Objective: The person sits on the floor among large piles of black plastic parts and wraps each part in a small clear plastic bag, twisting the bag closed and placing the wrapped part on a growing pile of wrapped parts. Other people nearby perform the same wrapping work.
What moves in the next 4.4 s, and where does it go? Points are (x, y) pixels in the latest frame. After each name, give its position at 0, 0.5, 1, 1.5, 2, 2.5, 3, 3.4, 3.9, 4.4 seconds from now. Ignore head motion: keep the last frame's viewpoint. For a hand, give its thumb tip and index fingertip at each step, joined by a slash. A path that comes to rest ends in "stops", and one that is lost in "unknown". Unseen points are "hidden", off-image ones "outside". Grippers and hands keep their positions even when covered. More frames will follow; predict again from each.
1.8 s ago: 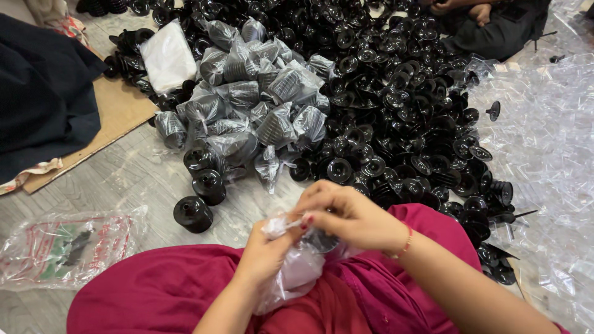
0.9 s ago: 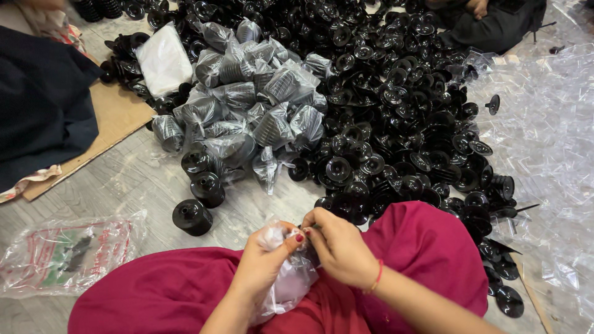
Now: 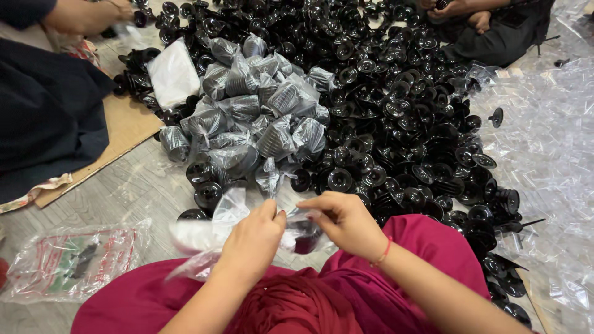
bunch of clear plastic bags: (213, 234) (201, 263) (279, 278) (275, 290) (278, 298) (279, 297) (277, 304) (275, 303) (221, 249) (202, 253)
bagged stack of black plastic parts: (303, 234) (285, 253) (308, 236) (311, 271) (321, 273) (320, 278) (322, 281) (317, 285) (309, 272) (315, 245)
left hand: (277, 225)/(276, 218) (268, 241)/(276, 238) (301, 230)/(309, 225) (292, 243)/(298, 235) (307, 264)/(309, 254) (303, 254)/(310, 252) (293, 257)/(295, 249) (302, 265)/(297, 260) (283, 263)/(283, 248) (293, 262)/(290, 252)
right hand: (312, 217)/(302, 209) (326, 227)/(321, 226) (317, 211)/(313, 207) (311, 251)/(307, 248) (308, 258)/(303, 255) (318, 252)/(305, 243) (305, 268)/(297, 239) (308, 273)/(305, 264) (307, 270)/(298, 252) (334, 239)/(335, 242)

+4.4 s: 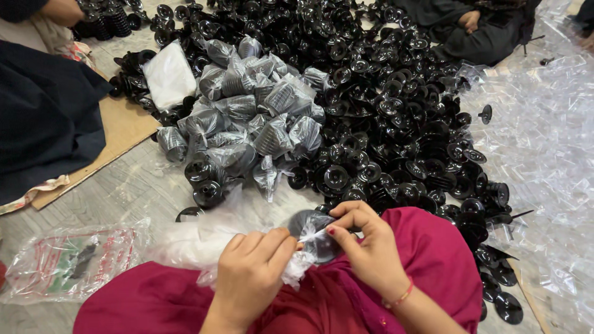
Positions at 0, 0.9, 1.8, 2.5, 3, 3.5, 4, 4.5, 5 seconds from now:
bunch of clear plastic bags: (204, 245) (264, 301) (264, 296) (266, 295) (269, 300) (224, 257) (243, 233) (250, 254) (260, 227)
bagged stack of black plastic parts: (314, 237) (304, 281) (300, 265) (306, 278) (310, 270) (311, 260) (310, 264) (304, 235) (231, 181)
left hand: (292, 253)/(290, 243) (297, 261)/(300, 260) (283, 254)/(286, 250) (289, 262)/(292, 261) (289, 271)/(286, 264) (290, 261)/(297, 246) (292, 264)/(291, 254) (292, 244)/(288, 237) (267, 209)/(264, 210)
right hand: (331, 231)/(333, 234) (303, 257)/(305, 257) (319, 242)/(314, 231) (304, 264)/(306, 262) (301, 283)/(301, 260) (305, 269)/(305, 263) (312, 261)/(302, 243) (309, 217)/(313, 218) (225, 189)/(209, 171)

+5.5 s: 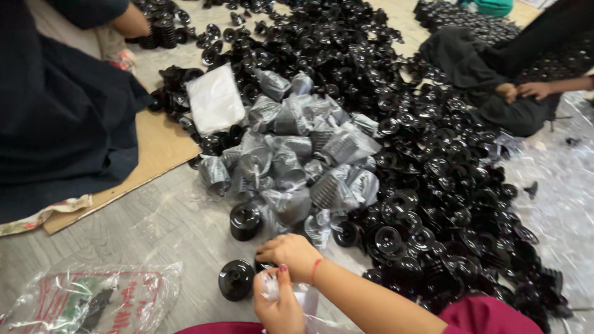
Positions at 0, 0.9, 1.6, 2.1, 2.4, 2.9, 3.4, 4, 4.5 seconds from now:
bunch of clear plastic bags: (292, 302) outside outside outside outside outside outside outside outside
stack of black plastic parts: (267, 261) (340, 294) (340, 294) (340, 294) (340, 294) (340, 294) (340, 294) (340, 294) (323, 294)
single clear plastic bag: hidden hidden (373, 325) outside outside (354, 328) (353, 329) (354, 329) (320, 300)
left hand: (281, 267)/(281, 272) (317, 298)/(327, 278) (355, 321)/(348, 290) (334, 308)/(331, 298) (344, 314)/(337, 298) (333, 312)/(322, 297) (323, 310)/(326, 303) (314, 314)/(315, 308) (300, 281)/(294, 285)
right hand: (269, 272)/(258, 258) outside outside/(384, 313) (374, 306)/(367, 302) (371, 314)/(363, 302) (372, 305)/(366, 300) (376, 303)/(372, 304) (374, 298)/(378, 303) (329, 268)/(325, 270)

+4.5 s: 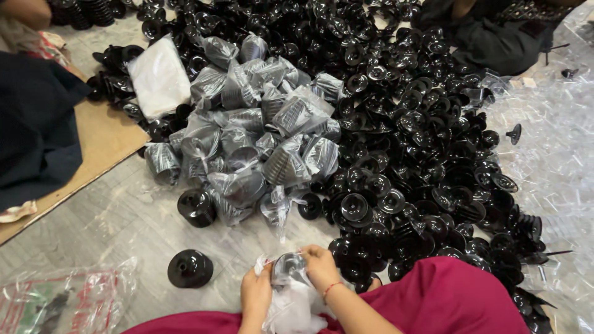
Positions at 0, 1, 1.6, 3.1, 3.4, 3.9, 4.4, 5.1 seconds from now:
bunch of clear plastic bags: (288, 308) outside outside outside outside outside outside outside
stack of black plastic parts: (289, 269) (329, 296) (353, 326) outside outside outside outside outside
single clear plastic bag: (291, 274) (314, 260) (337, 294) (331, 322) outside outside (339, 333) outside
left hand: (269, 257)/(267, 261) (275, 302)/(285, 292) (315, 300)/(303, 290) (299, 281)/(314, 286) (317, 305)/(327, 293) (334, 333)/(337, 323) (319, 298)/(322, 303) (325, 324)/(323, 315)
right hand: (295, 242)/(294, 245) (348, 302)/(349, 298) (356, 295)/(352, 270) (340, 291)/(340, 287) (341, 324)/(336, 323) (339, 330)/(324, 325) (338, 298)/(334, 293) outside/(319, 325)

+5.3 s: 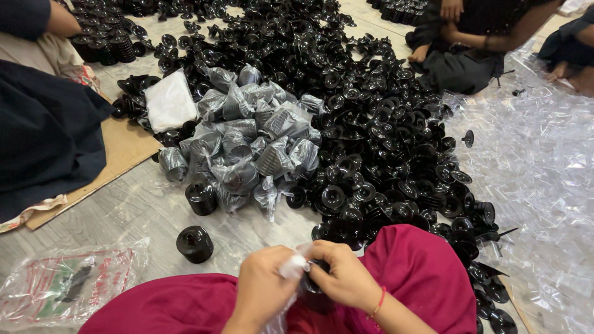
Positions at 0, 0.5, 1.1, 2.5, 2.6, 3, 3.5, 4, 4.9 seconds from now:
bunch of clear plastic bags: (283, 292) (247, 255) (221, 263) (250, 246) (248, 246) (243, 258) (266, 309) stops
stack of black plastic parts: (316, 286) (322, 287) (314, 273) (319, 280) (320, 279) (317, 276) (305, 272) (307, 291) (302, 289)
single clear plastic bag: (314, 282) (320, 285) (312, 273) (319, 280) (320, 279) (317, 276) (305, 269) (308, 289) (302, 287)
left hand: (306, 271)/(302, 264) (302, 275)/(304, 269) (287, 266)/(292, 250) (300, 273)/(303, 262) (301, 273)/(303, 263) (300, 265)/(303, 251) (282, 253)/(295, 249) (300, 278)/(307, 270) (291, 267)/(294, 263)
right hand: (312, 268)/(302, 262) (319, 258)/(301, 260) (313, 275)/(307, 243) (321, 258)/(311, 251) (322, 256)/(314, 250) (322, 257)/(313, 247) (321, 248)/(318, 243) (316, 271)/(316, 265) (310, 272)/(308, 265)

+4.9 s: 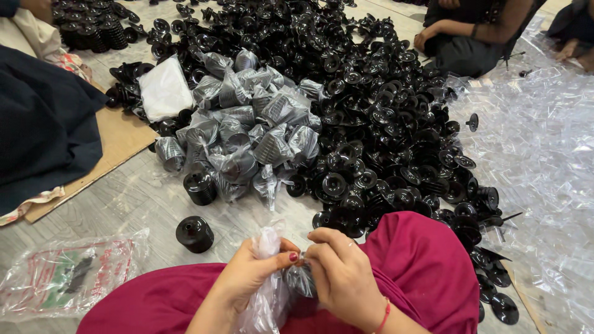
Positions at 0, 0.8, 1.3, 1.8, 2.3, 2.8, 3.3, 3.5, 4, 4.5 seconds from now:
bunch of clear plastic bags: (265, 297) (266, 298) (275, 296) (221, 270) (242, 245) (235, 243) (238, 243) (226, 243) (239, 243) (259, 273)
stack of black plastic parts: (303, 278) (313, 278) (315, 277) (303, 277) (307, 279) (293, 245) (300, 251) (287, 244) (301, 253) (288, 209)
single clear plastic bag: (303, 276) (311, 276) (313, 276) (303, 275) (307, 277) (293, 247) (300, 251) (287, 244) (301, 253) (288, 207)
left hand: (292, 256)/(294, 252) (297, 265)/(291, 261) (302, 257)/(300, 250) (287, 254)/(294, 238) (297, 260)/(292, 252) (293, 261)/(291, 250) (290, 268)/(292, 253) (279, 260)/(282, 246) (295, 267)/(297, 256) (267, 232)/(263, 231)
right hand: (311, 261)/(309, 254) (304, 279)/(295, 256) (308, 273)/(302, 261) (306, 275)/(307, 254) (311, 260)/(303, 251) (309, 258)/(308, 255) (325, 233)/(323, 229) (340, 215)/(335, 207) (315, 251)/(321, 257) (283, 172)/(287, 169)

